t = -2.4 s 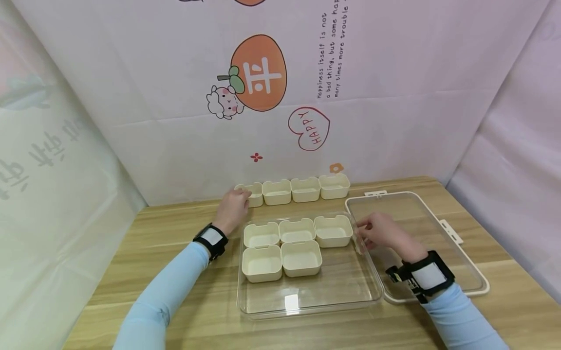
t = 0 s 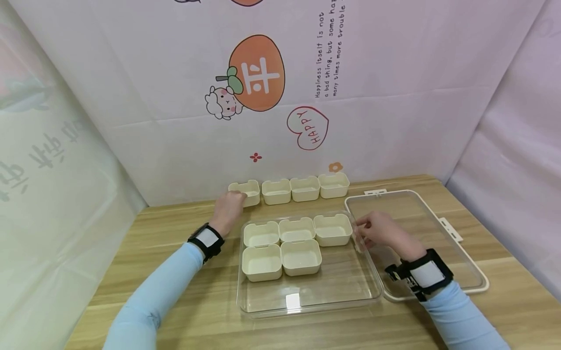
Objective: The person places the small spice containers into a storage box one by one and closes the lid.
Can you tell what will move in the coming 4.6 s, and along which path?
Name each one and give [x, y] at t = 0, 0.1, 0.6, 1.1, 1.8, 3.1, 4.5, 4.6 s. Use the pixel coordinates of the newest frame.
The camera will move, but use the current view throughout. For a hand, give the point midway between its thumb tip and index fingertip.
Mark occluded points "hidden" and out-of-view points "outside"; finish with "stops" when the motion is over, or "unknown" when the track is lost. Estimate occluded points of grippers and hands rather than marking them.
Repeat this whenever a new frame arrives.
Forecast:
small cream spice container: [245, 193] [244, 193] [247, 194] [252, 198] [261, 203] [288, 216] [320, 231] [324, 232]
left hand: [245, 201] [245, 201] [247, 203] [250, 209] [259, 214] [283, 230] [312, 242] [316, 245]

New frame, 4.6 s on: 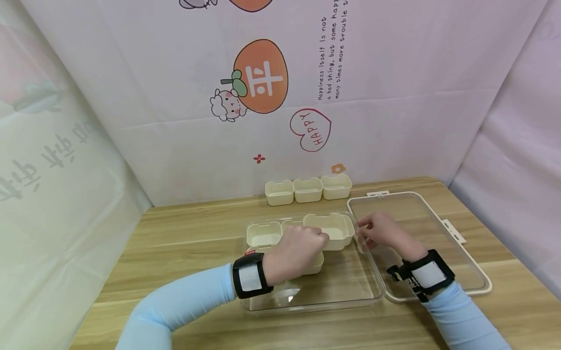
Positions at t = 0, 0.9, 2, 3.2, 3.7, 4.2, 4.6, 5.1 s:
small cream spice container: [326, 231] [342, 237] [347, 246] [344, 252] stops
left hand: [318, 245] [336, 250] [343, 259] [343, 264] [347, 266] [346, 265] stops

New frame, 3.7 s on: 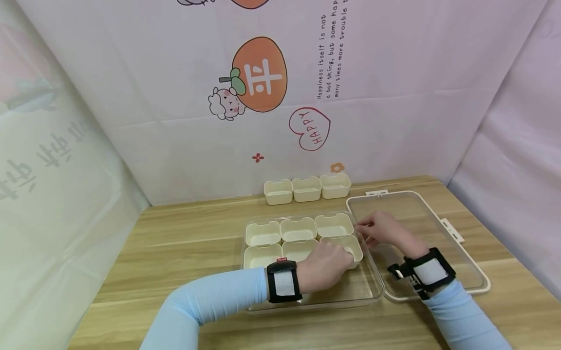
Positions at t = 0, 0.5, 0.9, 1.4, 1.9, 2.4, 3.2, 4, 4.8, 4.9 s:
left hand: [346, 265] [346, 264] [345, 261] [343, 261] [333, 243] [316, 218] [286, 196] [279, 190] stops

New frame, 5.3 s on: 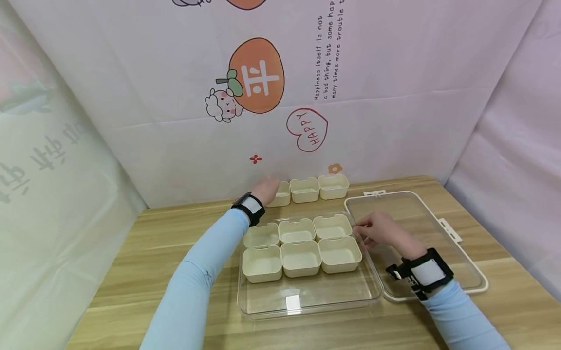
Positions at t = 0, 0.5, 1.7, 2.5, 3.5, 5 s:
small cream spice container: [280, 193] [279, 194] [280, 192] [279, 187] [285, 189] [282, 216]
left hand: [280, 190] [281, 188] [280, 186] [278, 186] [280, 199] [276, 232]

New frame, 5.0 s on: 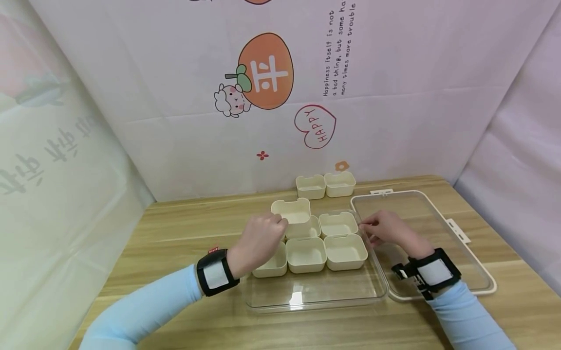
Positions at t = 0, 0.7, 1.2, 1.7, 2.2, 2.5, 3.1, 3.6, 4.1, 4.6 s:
small cream spice container: [291, 213] [284, 229] [281, 237] [280, 246] [278, 255] [276, 261] [272, 272] [270, 280] [272, 283] [272, 284]
left hand: [283, 228] [274, 247] [269, 255] [271, 262] [270, 271] [269, 278] [265, 290] [264, 297] stops

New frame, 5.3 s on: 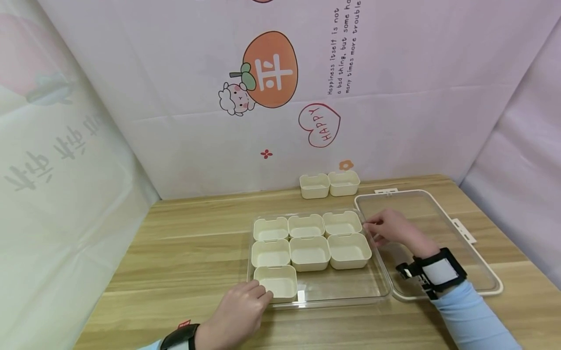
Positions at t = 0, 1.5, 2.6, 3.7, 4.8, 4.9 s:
left hand: [268, 300] [261, 303] [265, 291] [290, 228] [307, 196] [307, 194]

